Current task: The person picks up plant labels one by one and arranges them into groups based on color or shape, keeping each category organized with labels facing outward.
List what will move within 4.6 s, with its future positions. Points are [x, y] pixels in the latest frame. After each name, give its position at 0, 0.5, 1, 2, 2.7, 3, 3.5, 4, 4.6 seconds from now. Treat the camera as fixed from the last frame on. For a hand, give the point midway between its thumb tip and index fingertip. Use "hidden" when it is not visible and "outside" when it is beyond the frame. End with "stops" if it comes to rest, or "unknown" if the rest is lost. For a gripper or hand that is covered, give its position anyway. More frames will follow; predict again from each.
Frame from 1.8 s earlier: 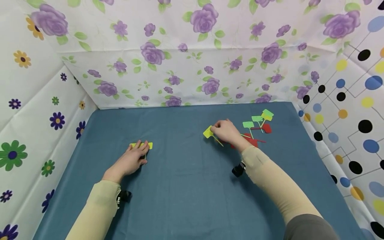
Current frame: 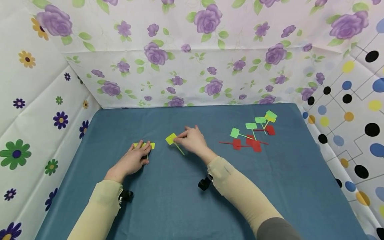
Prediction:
yellow plant label: [172, 139] [162, 143] stops
right hand: [174, 139] [163, 143] [163, 147] [163, 145] [162, 144] [163, 144] [163, 144] [165, 142] [168, 142]

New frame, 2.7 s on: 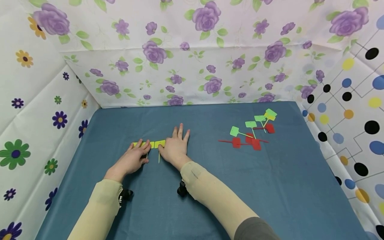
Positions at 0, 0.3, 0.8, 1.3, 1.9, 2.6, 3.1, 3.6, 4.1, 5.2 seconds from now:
right hand: [162, 143] [162, 143] [163, 143] [164, 141] [168, 141] [186, 141] [198, 141] [209, 144] [211, 145] [268, 104]

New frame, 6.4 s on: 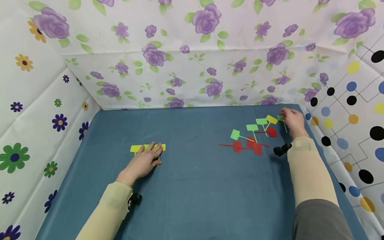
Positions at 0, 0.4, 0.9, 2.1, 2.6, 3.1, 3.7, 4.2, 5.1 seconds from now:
yellow plant label: [272, 119] [272, 119] [271, 119] [271, 119] [272, 119] [272, 117] [273, 115] [263, 114] [233, 125]
right hand: [278, 108] [275, 110] [268, 118] [267, 121] [267, 120] [268, 118] [272, 114] [263, 114] [234, 123]

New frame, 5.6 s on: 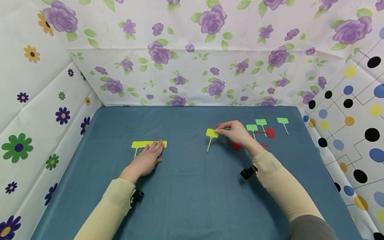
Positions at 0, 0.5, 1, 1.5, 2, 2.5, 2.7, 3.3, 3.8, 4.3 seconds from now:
yellow plant label: [212, 133] [196, 138] [183, 140] [178, 142] [173, 144] stops
right hand: [213, 131] [196, 135] [184, 136] [179, 138] [175, 139] stops

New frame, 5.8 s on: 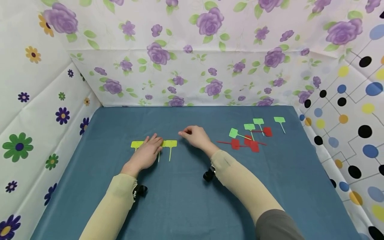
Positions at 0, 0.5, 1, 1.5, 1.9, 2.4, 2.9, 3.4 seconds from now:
right hand: [178, 134] [191, 137] [198, 138] [203, 140] [217, 143] [239, 143] [252, 144] [251, 144]

